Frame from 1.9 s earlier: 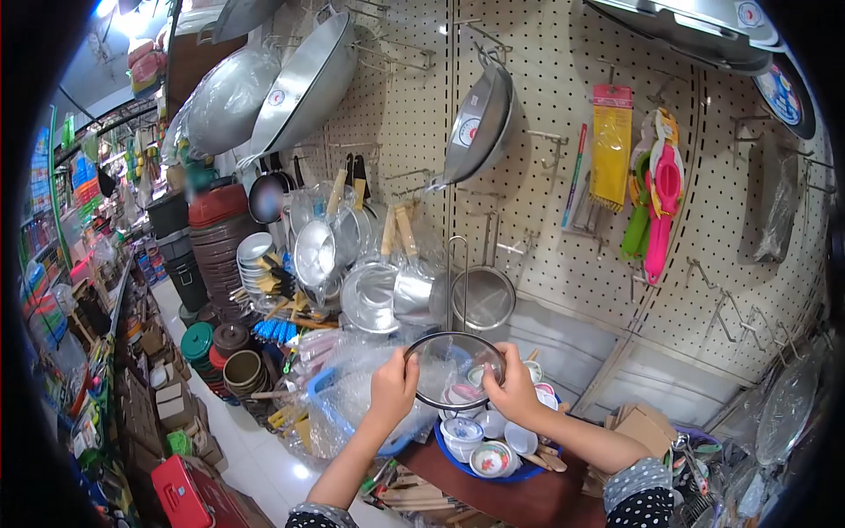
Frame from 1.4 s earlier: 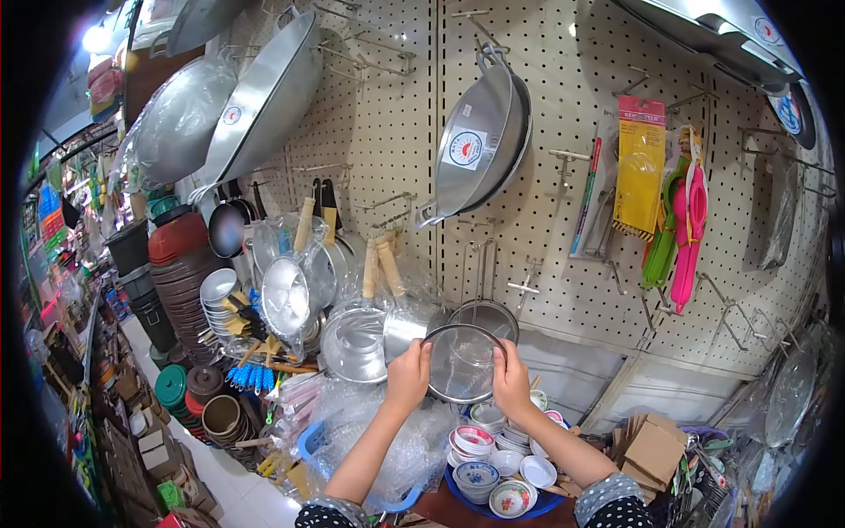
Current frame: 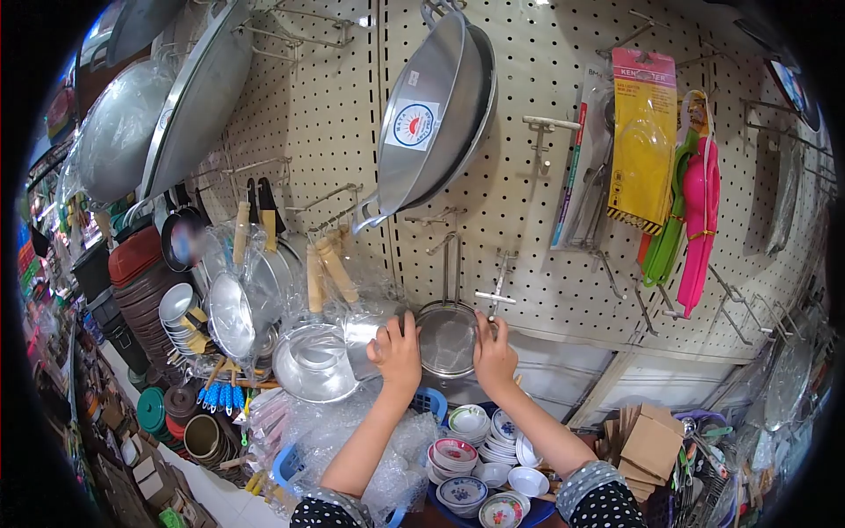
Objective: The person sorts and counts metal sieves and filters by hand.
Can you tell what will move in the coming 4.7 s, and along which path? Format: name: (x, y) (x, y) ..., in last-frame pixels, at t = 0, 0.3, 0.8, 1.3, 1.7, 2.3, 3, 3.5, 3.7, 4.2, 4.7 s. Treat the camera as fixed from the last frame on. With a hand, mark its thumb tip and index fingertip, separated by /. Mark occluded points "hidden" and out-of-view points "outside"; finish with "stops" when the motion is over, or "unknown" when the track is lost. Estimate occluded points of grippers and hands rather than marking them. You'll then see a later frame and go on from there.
metal mesh sieve with wire handle: hidden hidden hidden (725, 502) (725, 502) (726, 505) (745, 496) hidden (744, 490) (533, 506) (443, 430)
left hand: (415, 329)/(407, 320) (413, 330)/(405, 316) (481, 409)/(469, 377) (626, 520)/(645, 492) (725, 525)/(736, 511) (730, 484)/(737, 484) (743, 477)/(753, 473) (769, 450)/(774, 439) (726, 471)/(734, 457) (498, 476)/(491, 467) (409, 392)/(404, 388)
right hand: (477, 335)/(478, 314) (474, 335)/(476, 311) (504, 405)/(522, 378) (641, 504)/(651, 484) (729, 520)/(734, 509) outside/(734, 505) (728, 521)/(753, 496) unknown

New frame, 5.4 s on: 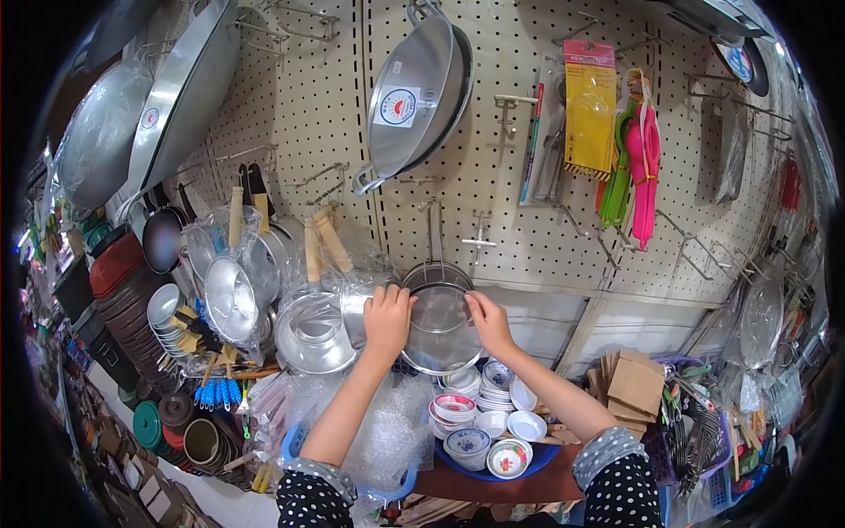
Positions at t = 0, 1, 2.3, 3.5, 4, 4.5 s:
metal mesh sieve with wire handle: (440, 329) (435, 312) stops
left hand: (414, 300)/(406, 294) (409, 283)/(401, 280) (544, 433)/(541, 401) (719, 412)/(721, 408) (714, 375)/(716, 374) (704, 383)/(706, 383)
right hand: (467, 299)/(463, 297) (460, 288)/(464, 281) (542, 432)/(556, 401) (729, 417)/(730, 412) (719, 391)/(718, 386) (714, 392)/(713, 385)

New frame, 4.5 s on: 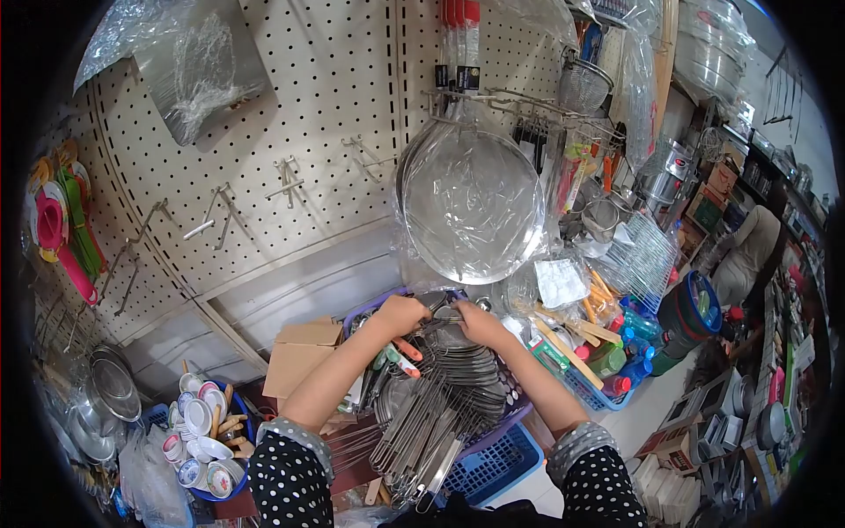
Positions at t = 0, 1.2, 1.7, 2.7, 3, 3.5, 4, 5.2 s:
metal mesh sieve with wire handle: hidden (453, 336) (456, 336) (463, 341) (462, 354) (304, 438) (142, 452) (114, 382)
left hand: (417, 326)/(425, 324) (438, 352)/(445, 328) (420, 361)/(430, 355) (440, 354)/(446, 330) (433, 349)/(431, 336) (258, 446)/(246, 440) (122, 452)/(116, 448) (96, 376)/(92, 379)
right hand: (458, 323)/(454, 313) (455, 353)/(452, 331) (463, 351)/(449, 329) (486, 364)/(482, 341) (497, 353)/(497, 336) (329, 430)/(323, 413) (134, 437)/(127, 424) (113, 365)/(112, 352)

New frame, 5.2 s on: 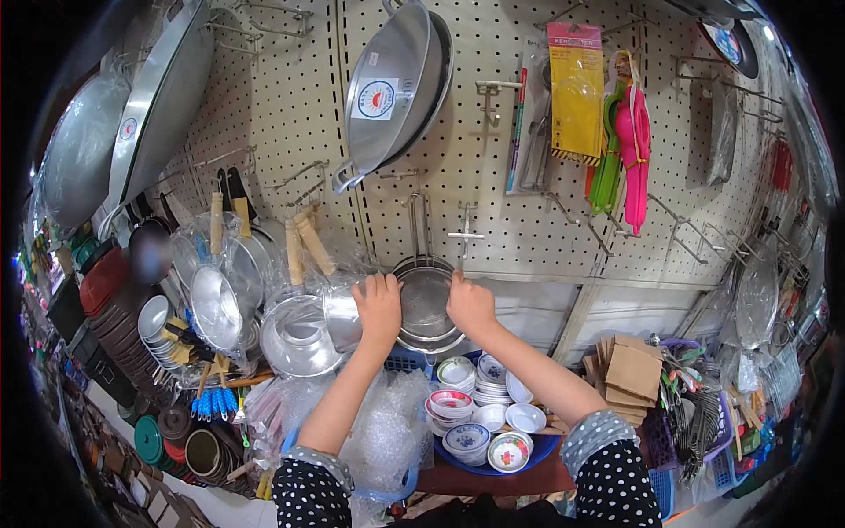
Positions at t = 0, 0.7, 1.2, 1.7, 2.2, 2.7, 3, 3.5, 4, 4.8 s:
metal mesh sieve with wire handle: hidden hidden hidden hidden hidden (706, 378) (705, 379) (714, 386) (716, 388) (741, 366)
left hand: (400, 285)/(389, 284) (444, 337)/(426, 311) (654, 440)/(664, 422) (736, 382)/(738, 375) (696, 385)/(702, 381) (693, 383)/(693, 379) (691, 378)/(692, 377) (698, 387)/(707, 373) (708, 381)/(717, 369) (727, 369)/(740, 350)
right hand: (450, 288)/(457, 274) (473, 338)/(489, 317) (663, 434)/(673, 415) (749, 416)/(750, 412) (720, 395)/(722, 384) (710, 392)/(705, 376) (712, 393)/(711, 376) (723, 404)/(727, 386) (720, 402)/(728, 383) (744, 386)/(754, 358)

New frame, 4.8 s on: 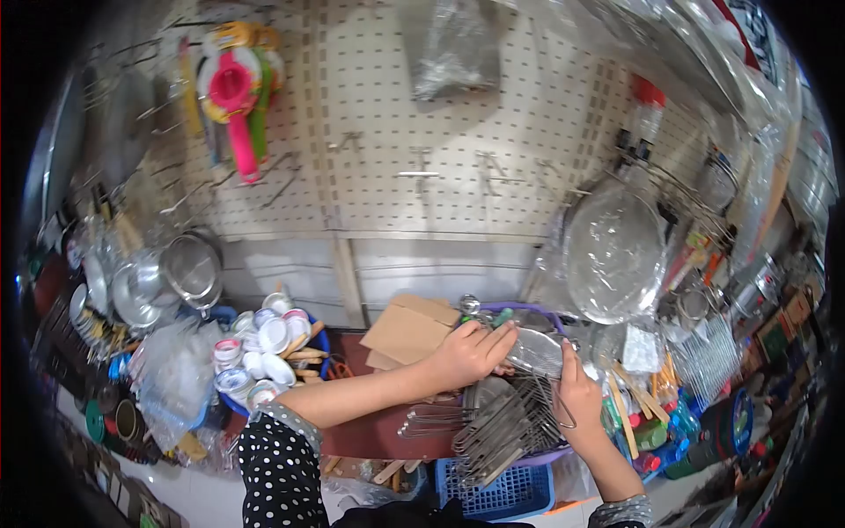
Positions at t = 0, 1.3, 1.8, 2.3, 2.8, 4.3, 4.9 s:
metal mesh sieve with wire handle: (533, 351) (166, 311) (175, 279) (187, 269) stops
left hand: (493, 352)/(514, 326) (148, 298)/(147, 298) (159, 267)/(157, 266) (173, 259)/(165, 245) (177, 255)/(171, 241) (520, 375)/(533, 365) (532, 354)/(543, 353)
right hand: (556, 381)/(569, 342) (171, 291)/(178, 290) (180, 258)/(189, 257) (197, 252)/(206, 250) (208, 248)/(221, 233) (560, 421)/(567, 412) (555, 384)/(566, 359)

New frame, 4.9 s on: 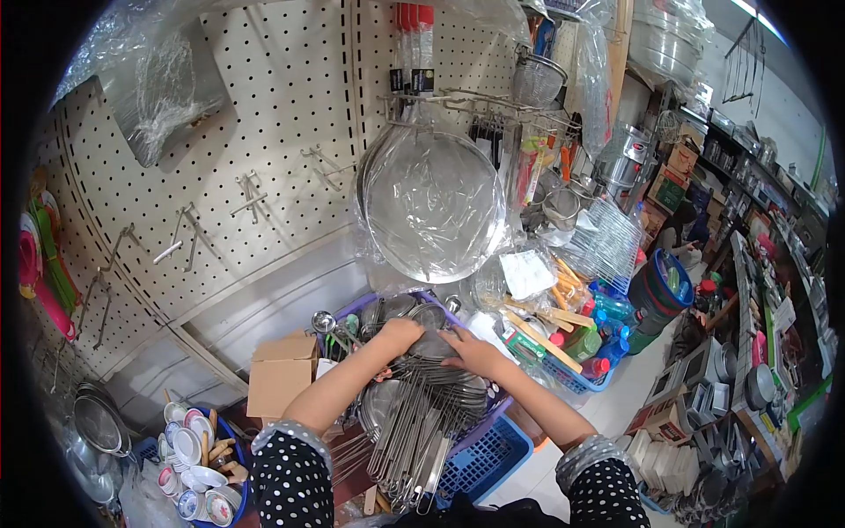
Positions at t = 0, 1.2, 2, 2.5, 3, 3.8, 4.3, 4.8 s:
metal mesh sieve with wire handle: (433, 345) (444, 336) (244, 455) (137, 518) hidden hidden (78, 434) (78, 434)
left hand: (408, 339)/(419, 332) (417, 333)/(425, 311) (242, 424)/(233, 409) (147, 498)/(142, 491) unknown
right hand: (444, 361)/(441, 330) (473, 346)/(471, 316) (311, 402)/(286, 385) (164, 480)/(156, 467) (107, 468)/(104, 459) (89, 419)/(81, 407) (98, 403)/(78, 389) (103, 419)/(85, 395)

